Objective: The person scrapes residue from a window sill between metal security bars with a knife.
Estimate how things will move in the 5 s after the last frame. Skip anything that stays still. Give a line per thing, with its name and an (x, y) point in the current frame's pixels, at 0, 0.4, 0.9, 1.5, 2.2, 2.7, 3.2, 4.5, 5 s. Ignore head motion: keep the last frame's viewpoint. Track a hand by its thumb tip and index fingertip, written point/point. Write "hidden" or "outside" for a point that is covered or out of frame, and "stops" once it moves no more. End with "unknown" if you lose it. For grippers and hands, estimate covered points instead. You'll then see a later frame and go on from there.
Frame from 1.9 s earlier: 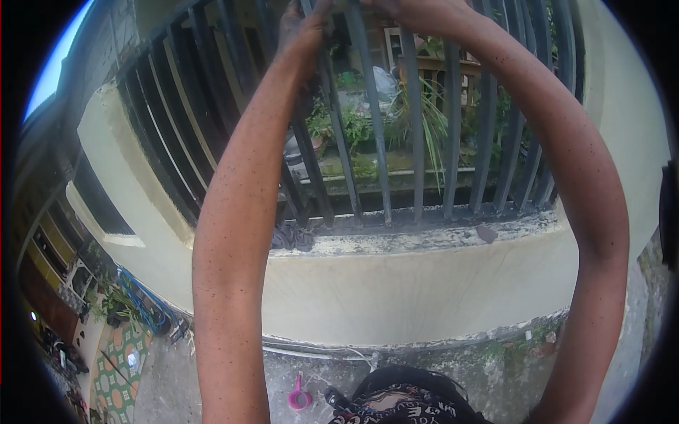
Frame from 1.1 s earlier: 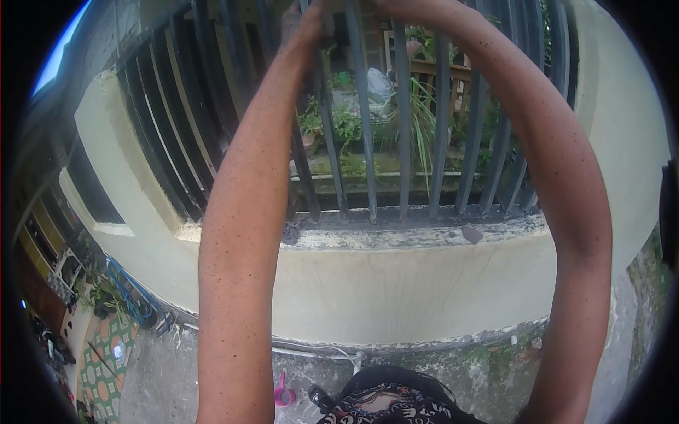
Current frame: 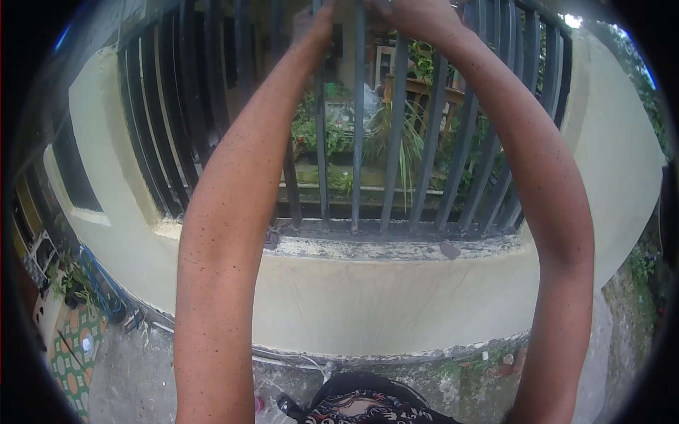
steel kitchen knife: hidden outside hidden hidden outside hidden hidden (353, 124) (352, 120)

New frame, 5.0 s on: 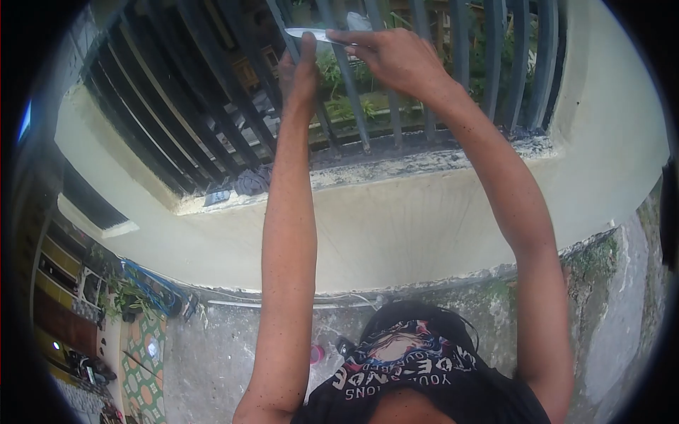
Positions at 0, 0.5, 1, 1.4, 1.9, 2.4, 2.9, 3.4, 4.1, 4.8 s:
steel kitchen knife: (326, 36) (324, 35) (317, 23) (320, 29) (311, 22) (325, 51) (324, 36) (322, 34) (320, 32) (328, 44)
left hand: (308, 34)/(316, 46) (302, 33)/(317, 51) (294, 26)/(311, 51) (293, 28)/(309, 54) (293, 29)/(314, 52) (319, 49)/(318, 47) (320, 41)/(319, 49) (324, 42)/(321, 48) (320, 40)/(320, 49) (328, 50)/(324, 50)
right hand: (352, 48)/(336, 37) (348, 47)/(334, 40) (344, 39)/(329, 27) (344, 46)/(329, 34) (336, 33)/(327, 21) (349, 61)/(334, 51) (346, 51)/(330, 39) (347, 49)/(332, 37) (341, 48)/(328, 36) (350, 57)/(333, 46)

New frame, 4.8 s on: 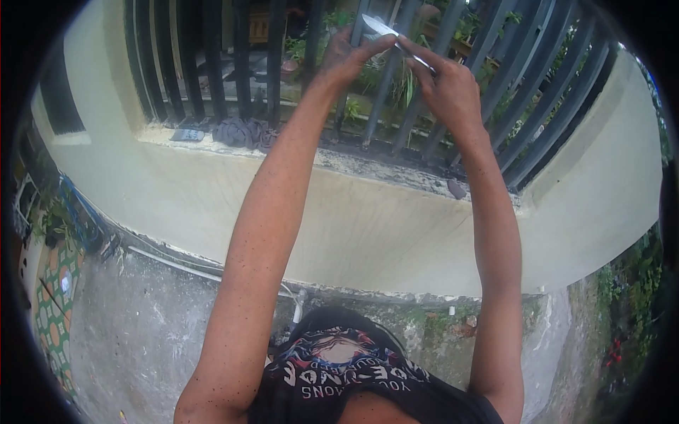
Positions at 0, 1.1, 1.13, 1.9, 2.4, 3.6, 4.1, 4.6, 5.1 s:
steel kitchen knife: (396, 38) (394, 48) (395, 44) outside outside (372, 173) (354, 198) (363, 179) (368, 149)
left hand: (395, 43)/(384, 40) (391, 49)/(378, 39) (393, 45)/(379, 39) (381, 26)/(369, 39) (327, 15)/(373, 38) (367, 63)/(362, 55) (361, 95)/(359, 86) (360, 98)/(358, 90) (323, 133)/(325, 121)
right hand: (410, 60)/(400, 43) (411, 70)/(400, 52) (410, 65)/(400, 47) outside outside (374, 185)/(369, 175) (354, 207)/(359, 193) (356, 195)/(363, 176) (392, 173)/(388, 151)

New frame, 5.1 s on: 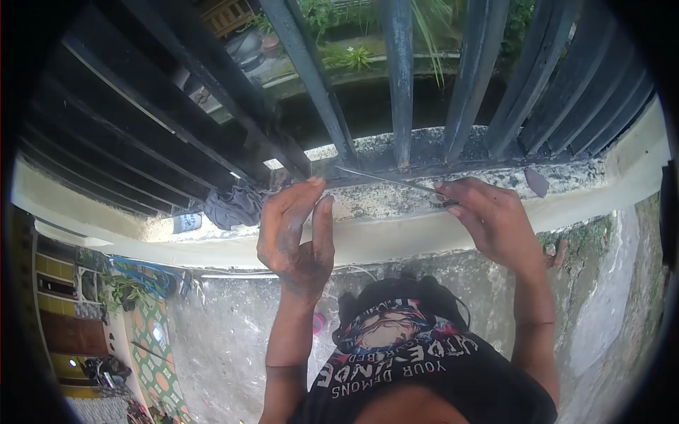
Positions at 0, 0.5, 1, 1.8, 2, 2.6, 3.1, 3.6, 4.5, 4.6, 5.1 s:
steel kitchen knife: (408, 184) (411, 148) (416, 135) (424, 153) (420, 162) (419, 173) (415, 174) (414, 168) (410, 174) (410, 167) (412, 177)
left hand: (329, 198)/(323, 184) (424, 168)/(432, 141) (454, 200)/(431, 153) (460, 232)/(418, 161) (457, 238)/(416, 165) (447, 241)/(410, 174) (450, 243)/(407, 175) (447, 241)/(404, 167) (442, 243)/(400, 175) unknown
right hand: (453, 212)/(441, 183) (464, 174)/(461, 152) (456, 156)/(463, 151) (448, 167)/(463, 163) (451, 172)/(463, 168) (448, 181)/(459, 174) (444, 184)/(454, 177) (444, 180)/(456, 175) (437, 184)/(449, 179) (437, 182)/(448, 177) (438, 189)/(447, 185)

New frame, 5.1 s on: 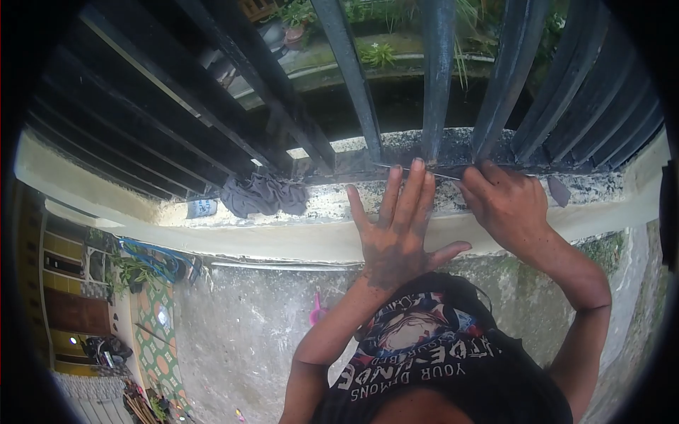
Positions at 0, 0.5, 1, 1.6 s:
steel kitchen knife: (438, 176) (438, 182) (434, 146) (421, 163)
right hand: (464, 190)/(473, 186) (469, 205)/(465, 188) (485, 202)/(442, 157) (463, 253)/(414, 181)

